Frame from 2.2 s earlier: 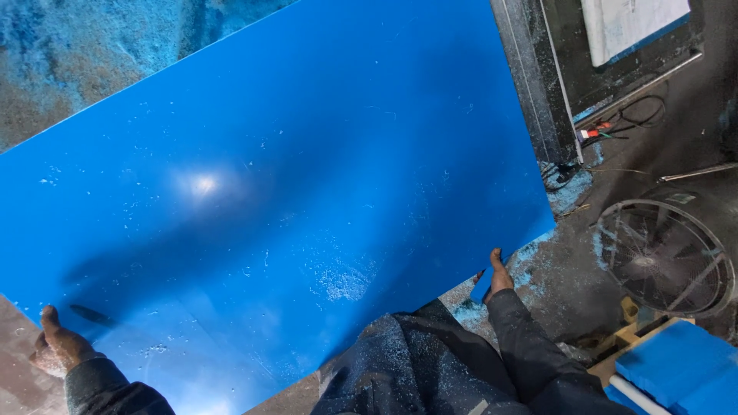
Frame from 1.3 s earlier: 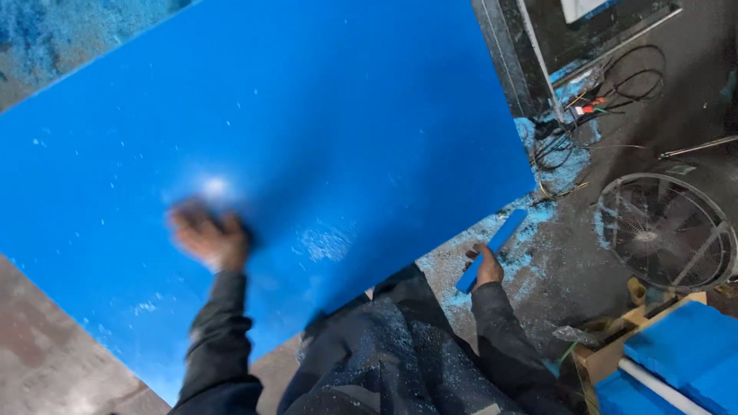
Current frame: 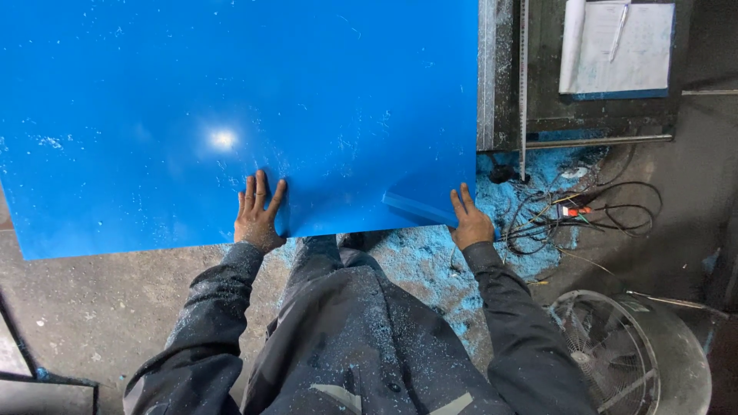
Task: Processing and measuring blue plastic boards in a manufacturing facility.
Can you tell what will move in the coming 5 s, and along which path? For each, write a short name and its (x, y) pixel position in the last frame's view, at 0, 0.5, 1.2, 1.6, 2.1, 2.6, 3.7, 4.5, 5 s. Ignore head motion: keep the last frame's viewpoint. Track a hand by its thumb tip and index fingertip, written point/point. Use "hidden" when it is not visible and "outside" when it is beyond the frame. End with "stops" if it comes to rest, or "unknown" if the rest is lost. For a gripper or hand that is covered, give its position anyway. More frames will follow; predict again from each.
large blue plastic board: (236, 113) (237, 109) (238, 96) (242, 79) (246, 80) (272, 83) (294, 75) (270, 54) (259, 55)
blue plastic push stick: (422, 210) (421, 203) (419, 189) (422, 173) (418, 161) (454, 225) (473, 198) (476, 176) (478, 168)
left hand: (284, 238)/(284, 180) (281, 233)/(282, 174) (277, 222)/(279, 159) (277, 203)/(277, 141) (276, 194)/(277, 128) (278, 184)/(276, 114) (279, 162)/(280, 88) (275, 152)/(270, 72) (273, 150)/(269, 68)
right hand: (459, 228)/(452, 190) (456, 221)/(452, 184) (452, 210)/(452, 174) (457, 193)/(455, 158) (442, 191)/(452, 160) (458, 264)/(462, 249) (467, 233)/(467, 237) (471, 214)/(480, 221) (474, 205)/(486, 212)

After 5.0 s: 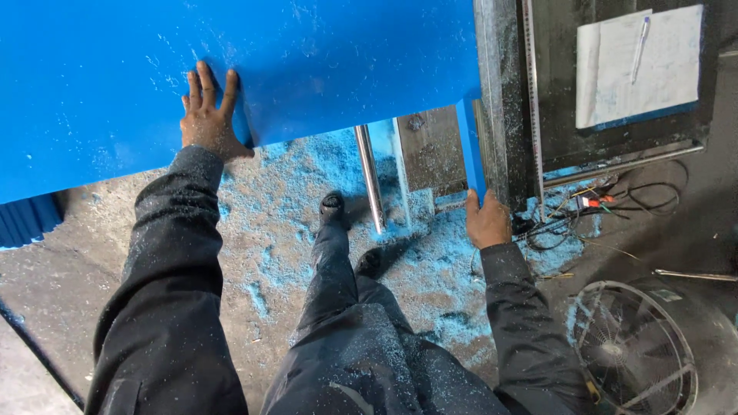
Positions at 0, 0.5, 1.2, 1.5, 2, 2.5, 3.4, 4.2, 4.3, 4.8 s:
large blue plastic board: (219, 55) (236, 52) (227, 33) (214, 33) (207, 18) (197, 19) (193, 8) outside outside (199, 14)
blue plastic push stick: (472, 152) (472, 142) (472, 126) (470, 122) (468, 117) (472, 103) (484, 29) (339, 151) (316, 156) (318, 186)
narrow blue plastic strip: hidden hidden hidden hidden hidden (452, 17) hidden outside outside hidden
left hand: (252, 156)/(233, 69) (251, 145)/(231, 55) (247, 122)/(230, 29) (246, 124)/(224, 32) (241, 119)/(219, 26) (243, 112)/(215, 17) (242, 99)/(217, 3) (231, 77)/outside (214, 61)/(186, 5) outside
right hand: (471, 192)/(484, 198) (473, 182)/(483, 191) (471, 167)/(485, 175) (468, 165)/(487, 164) (465, 161)/(480, 164) (472, 149)/(488, 150) (493, 67)/(508, 74) (313, 174)/(316, 180) (284, 176)/(285, 183) (274, 186)/(296, 192)

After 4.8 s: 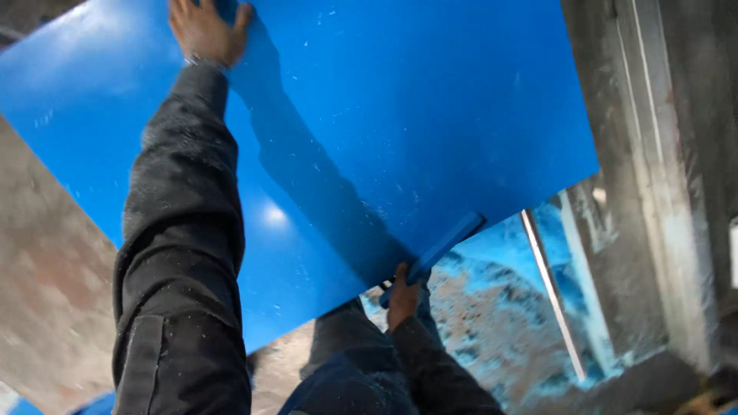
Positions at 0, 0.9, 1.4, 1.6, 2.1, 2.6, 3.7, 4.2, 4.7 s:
large blue plastic board: (311, 127) (311, 129) (238, 175) (240, 213) (311, 218) (313, 220) (311, 239) (321, 258) (341, 268)
blue plastic push stick: (438, 254) (431, 250) (388, 274) (398, 273) (428, 265) (434, 279) (442, 323) (445, 328) (465, 358)
left hand: (244, 15)/outside (194, 15)/outside (208, 190)/(176, 167) (258, 338)/(234, 330) (244, 368)/(243, 352) (256, 380)/(256, 362) (279, 397)/(285, 381) (286, 408)/(292, 392) outside
right hand: (401, 265)/(413, 260) (404, 265)/(406, 261) (367, 294)/(360, 293) (373, 293)/(369, 288) (389, 277)/(386, 263) (398, 291)/(396, 275) (404, 336)/(403, 330) (409, 344)/(405, 342) (438, 367)/(435, 379)

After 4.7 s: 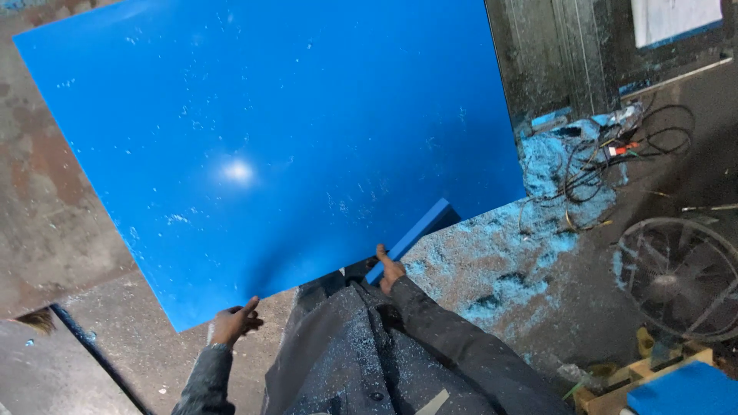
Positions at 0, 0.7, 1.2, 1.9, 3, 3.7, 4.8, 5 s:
large blue plastic board: (283, 133) (300, 157) (309, 147) (325, 138) (328, 134) (334, 134) (356, 125) (352, 122)
blue plastic push stick: (409, 239) (492, 248) (500, 258) (499, 251) (500, 248) (496, 238) (528, 224) (527, 221)
left hand: (247, 293)/(249, 306) (143, 205)/(108, 213) (135, 207)/(113, 220) (147, 195)/(128, 211) (146, 188)/(135, 202) (163, 190)/(122, 207) (292, 56)/(274, 21) (277, 131)/(256, 107)
right hand: (382, 246)/(382, 264) (481, 238)/(469, 246) (495, 248)/(482, 251) (501, 239)/(485, 247) (503, 235)/(490, 244) (500, 225)/(487, 240) (525, 213)/(512, 226) (523, 209)/(505, 222)

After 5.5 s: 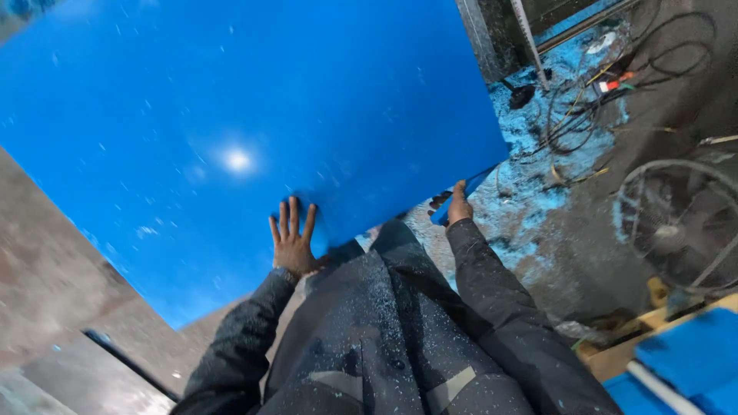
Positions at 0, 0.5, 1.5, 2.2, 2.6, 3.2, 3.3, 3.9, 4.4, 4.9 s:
large blue plastic board: (248, 121) (258, 138) (264, 136) (264, 138) (264, 137) (259, 119) (257, 114) (266, 95) (269, 84) (265, 83)
blue plastic push stick: (464, 193) (511, 222) (511, 212) (512, 209) (513, 204) (509, 181) (507, 175) (513, 140) (509, 126) (508, 118)
left hand: (330, 253)/(309, 203) (334, 245)/(318, 194) (335, 251)/(325, 197) (334, 247)/(323, 192) (331, 241)/(322, 187) (324, 224)/(312, 163) (323, 220)/(309, 157) (309, 190)/(291, 117) (304, 180)/(287, 105) (304, 176)/(284, 101)
right hand: (464, 182)/(448, 198) (517, 252)/(519, 249) (517, 245)/(518, 241) (519, 241)/(522, 236) (519, 238)/(521, 237) (515, 215)/(517, 210) (513, 211)/(515, 209) (518, 183)/(527, 168) (517, 167)/(534, 156) (517, 162)/(537, 150)

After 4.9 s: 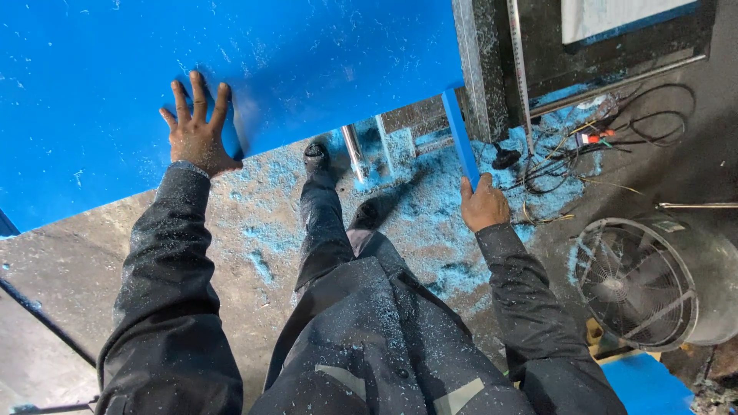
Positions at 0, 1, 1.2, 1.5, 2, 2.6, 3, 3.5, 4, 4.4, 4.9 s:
large blue plastic board: (208, 63) (186, 64) (188, 64) (191, 58) (190, 51) (197, 38) (193, 33) (182, 27) (165, 13) (153, 6) (99, 6)
blue plastic push stick: (461, 141) (459, 126) (458, 125) (461, 121) (469, 96) (464, 89) (464, 79) (467, 60) (468, 19) outside (307, 135)
left hand: (245, 169)/(228, 86) (238, 169)/(219, 83) (237, 166)/(218, 78) (237, 162)/(219, 74) (245, 148)/(222, 59) (231, 128)/(210, 35) (229, 116)/(206, 24) (229, 109)/(202, 16) (229, 105)/(204, 4) (226, 99)/(195, 3) (188, 91)/(154, 44)
right hand: (465, 184)/(485, 176) (464, 170)/(487, 165) (465, 165)/(487, 164) (466, 161)/(486, 162) (476, 139)/(496, 138) (471, 134)/(494, 127) (470, 120)/(492, 118) (474, 104)/(499, 100) (478, 60)/(500, 62) (462, 11)/(479, 19) (302, 172)/(311, 179)

